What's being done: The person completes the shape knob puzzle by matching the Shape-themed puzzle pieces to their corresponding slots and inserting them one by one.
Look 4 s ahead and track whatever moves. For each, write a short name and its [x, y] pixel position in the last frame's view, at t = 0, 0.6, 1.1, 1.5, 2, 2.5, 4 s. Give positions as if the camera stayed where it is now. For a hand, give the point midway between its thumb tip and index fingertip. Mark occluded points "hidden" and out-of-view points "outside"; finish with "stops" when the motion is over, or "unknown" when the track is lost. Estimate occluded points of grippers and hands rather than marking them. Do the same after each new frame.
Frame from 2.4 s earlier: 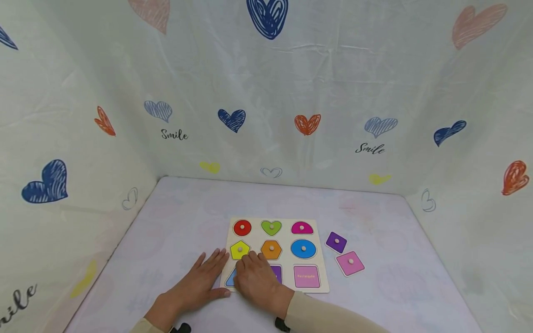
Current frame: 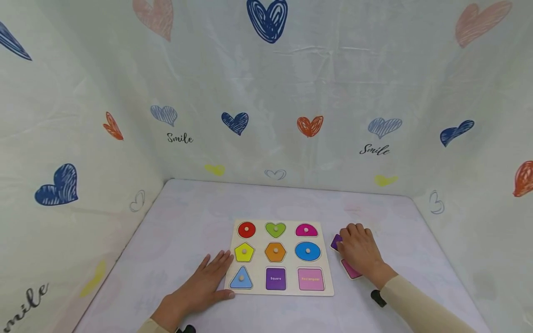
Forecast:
purple square puzzle piece: [341, 244] [341, 244] [339, 241] [331, 236] [306, 249] [284, 270] [276, 277]
right hand: [341, 243] [343, 246] [342, 243] [334, 239] [308, 251] [286, 270] [274, 276]

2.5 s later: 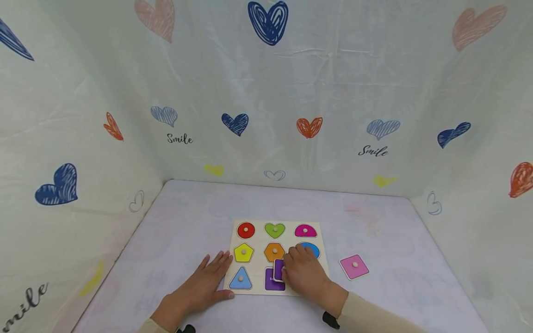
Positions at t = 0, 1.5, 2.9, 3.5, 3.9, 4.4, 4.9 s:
purple square puzzle piece: [283, 270] [275, 278] stops
pink rectangle puzzle piece: [355, 267] [355, 267] [355, 267] [355, 267] [355, 266] [354, 265] [344, 264]
right hand: [285, 270] [273, 277] [306, 258] [353, 265] [357, 264] [357, 265] [346, 263]

